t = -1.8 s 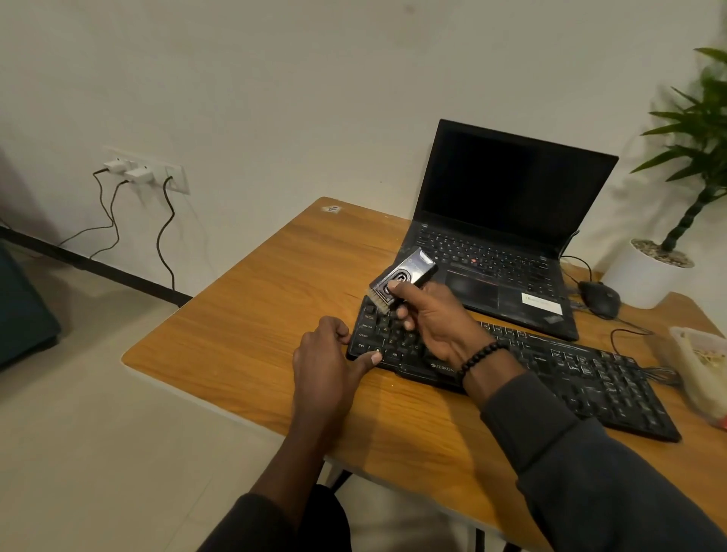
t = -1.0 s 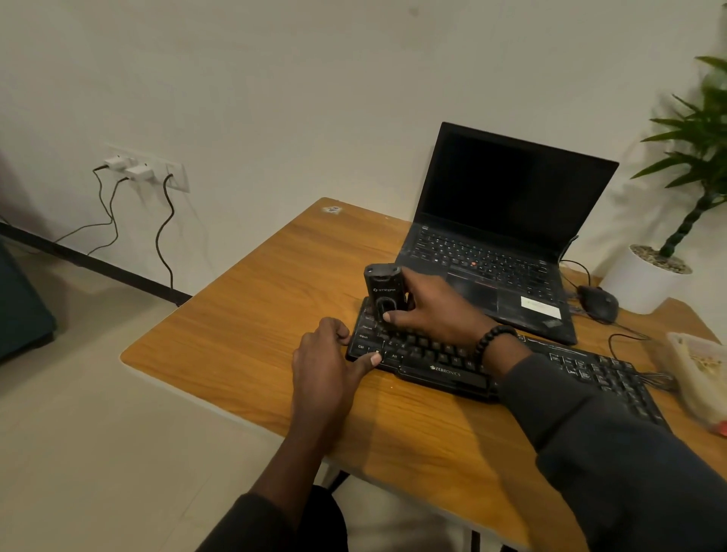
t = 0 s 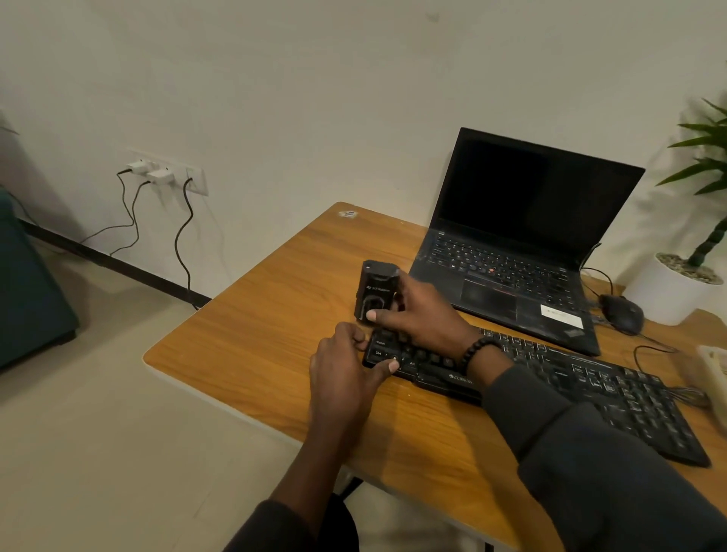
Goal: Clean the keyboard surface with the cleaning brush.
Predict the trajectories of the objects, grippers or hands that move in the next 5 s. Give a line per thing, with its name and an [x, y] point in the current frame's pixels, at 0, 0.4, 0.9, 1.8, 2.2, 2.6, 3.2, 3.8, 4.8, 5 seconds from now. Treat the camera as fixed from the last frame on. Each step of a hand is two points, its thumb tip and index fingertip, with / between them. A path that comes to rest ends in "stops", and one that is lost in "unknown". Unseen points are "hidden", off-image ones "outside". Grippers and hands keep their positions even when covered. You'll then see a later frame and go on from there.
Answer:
black cleaning brush: [376, 291] [412, 293] [394, 299] [422, 292] [423, 293] [438, 304] [446, 308] [447, 313] [470, 312] [479, 312]
right hand: [367, 312]/[371, 276] [400, 307]/[407, 288] [386, 315]/[390, 289] [409, 309]/[420, 279] [410, 311]/[417, 279] [424, 312]/[434, 289] [434, 317]/[437, 308] [432, 324]/[438, 310] [451, 321]/[462, 305] [459, 324]/[471, 307]

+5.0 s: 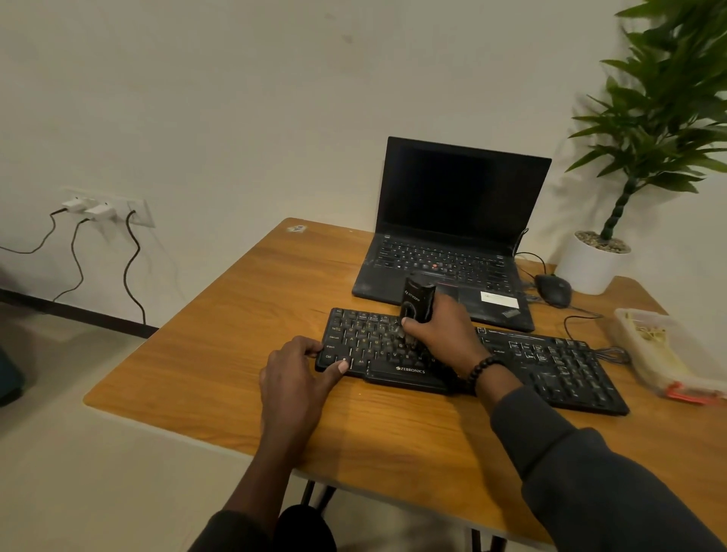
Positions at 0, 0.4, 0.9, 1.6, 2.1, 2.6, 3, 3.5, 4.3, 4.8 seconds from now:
black cleaning brush: [417, 306] [428, 313] [455, 312] [475, 313] [506, 323] [515, 326] [522, 313] [500, 320] [491, 319] [489, 315]
left hand: [344, 358]/[320, 343] [342, 358]/[319, 340] [423, 364]/[401, 338] [419, 363]/[397, 338] stops
right hand: [400, 321]/[410, 303] [410, 325]/[422, 311] [439, 325]/[448, 311] [459, 324]/[471, 311] [491, 328]/[506, 313] [496, 335]/[507, 323] [503, 326]/[517, 311] [485, 332]/[496, 315] [483, 335]/[484, 308] [480, 334]/[482, 309]

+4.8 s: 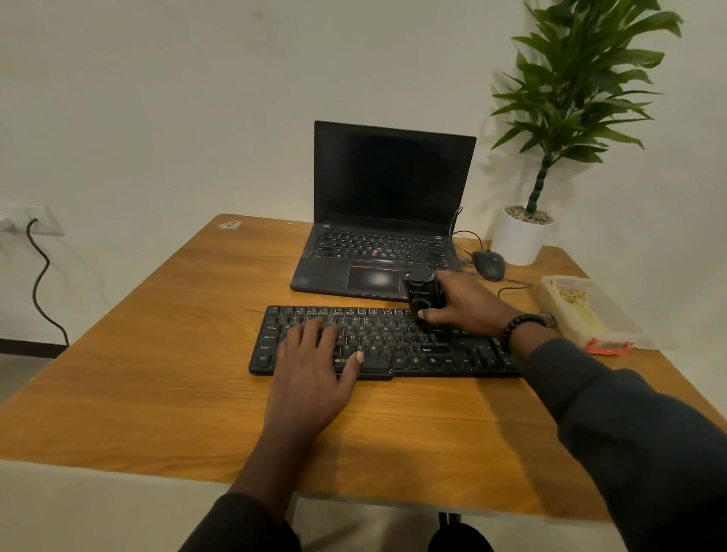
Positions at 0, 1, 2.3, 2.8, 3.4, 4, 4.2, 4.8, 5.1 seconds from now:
black cleaning brush: [425, 296] [395, 296] [365, 298] [366, 298] [357, 300] [373, 302] [376, 293] [345, 298] [335, 290]
left hand: [355, 352]/[333, 331] [356, 352]/[335, 331] [357, 351]/[335, 329] [356, 351]/[335, 329] [357, 351]/[334, 330] [357, 350]/[336, 329] [357, 352]/[336, 330] [313, 350]/[286, 330] [313, 349]/[287, 332]
right hand: [418, 315]/[419, 291] [391, 317]/[392, 291] [361, 318]/[360, 292] [361, 318]/[363, 291] [352, 319]/[352, 293] [369, 321]/[368, 299] [373, 315]/[371, 286] [340, 319]/[341, 295] [329, 308]/[330, 282]

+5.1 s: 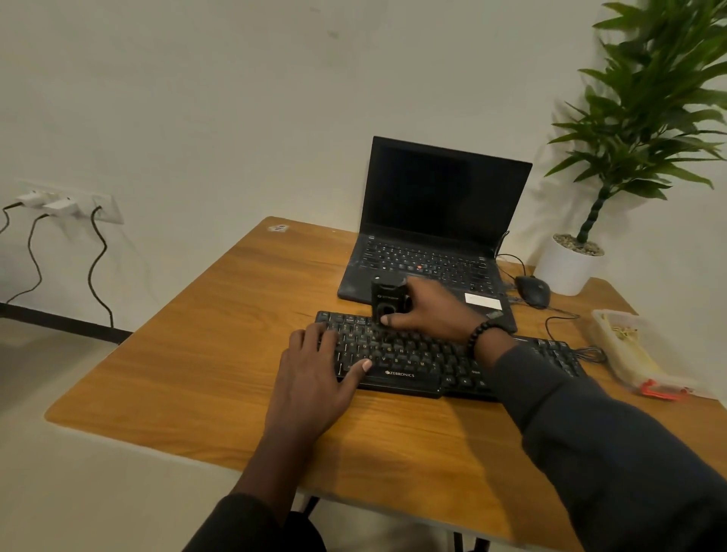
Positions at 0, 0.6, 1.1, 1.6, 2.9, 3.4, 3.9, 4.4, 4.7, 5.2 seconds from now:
black cleaning brush: [390, 303] [374, 307] [362, 300] [337, 291] [372, 294] [368, 294] [346, 298] [386, 304] [364, 301] [408, 291]
left hand: [366, 358]/[338, 339] [365, 358]/[338, 336] [361, 355]/[339, 339] [360, 354]/[341, 338] [360, 355]/[340, 341] [361, 355]/[340, 341] [362, 356]/[341, 340] [360, 355]/[340, 340] [360, 357]/[339, 344] [405, 354]/[386, 335]
right hand: [383, 320]/[384, 294] [366, 326]/[369, 302] [354, 320]/[355, 296] [328, 312]/[334, 296] [361, 306]/[369, 293] [359, 313]/[362, 290] [340, 315]/[344, 292] [377, 318]/[380, 298] [356, 316]/[359, 296] [397, 306]/[403, 287]

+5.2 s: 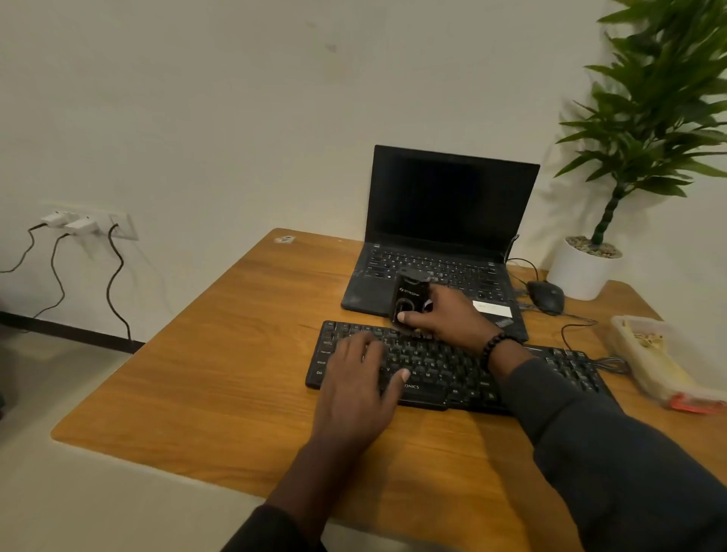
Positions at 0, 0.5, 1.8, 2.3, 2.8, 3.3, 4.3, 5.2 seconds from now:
black cleaning brush: [409, 300] [406, 313] [412, 309] [426, 317] [444, 314] [456, 320] [475, 309] [490, 325]
left hand: [405, 367]/[387, 347] [420, 384]/[401, 360] [402, 377]/[392, 363] [402, 377]/[392, 362] [403, 377]/[393, 363] [403, 378]/[392, 362] [402, 378]/[392, 365] [480, 401]/[455, 366]
right hand: [398, 316]/[405, 296] [396, 324]/[402, 305] [400, 322]/[407, 309] [413, 331]/[419, 319] [432, 327]/[443, 308] [442, 336]/[454, 318] [463, 324]/[472, 306] [481, 338]/[488, 321]

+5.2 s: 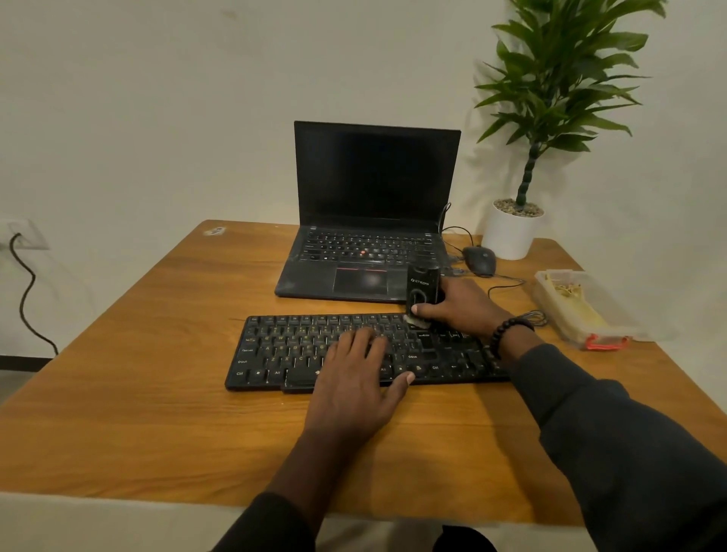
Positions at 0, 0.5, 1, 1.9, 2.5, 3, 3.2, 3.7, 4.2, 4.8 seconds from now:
black cleaning brush: [421, 295] [423, 288] [445, 289] [476, 279] [453, 287] [467, 294] [451, 304] [472, 296] [488, 323] [476, 323]
right hand: [412, 309]/[420, 291] [412, 305]/[420, 288] [434, 307]/[441, 290] [462, 300]/[472, 288] [440, 302]/[452, 289] [453, 310]/[464, 294] [439, 317]/[450, 301] [457, 310]/[470, 297] [473, 338]/[477, 324] [463, 344]/[468, 326]

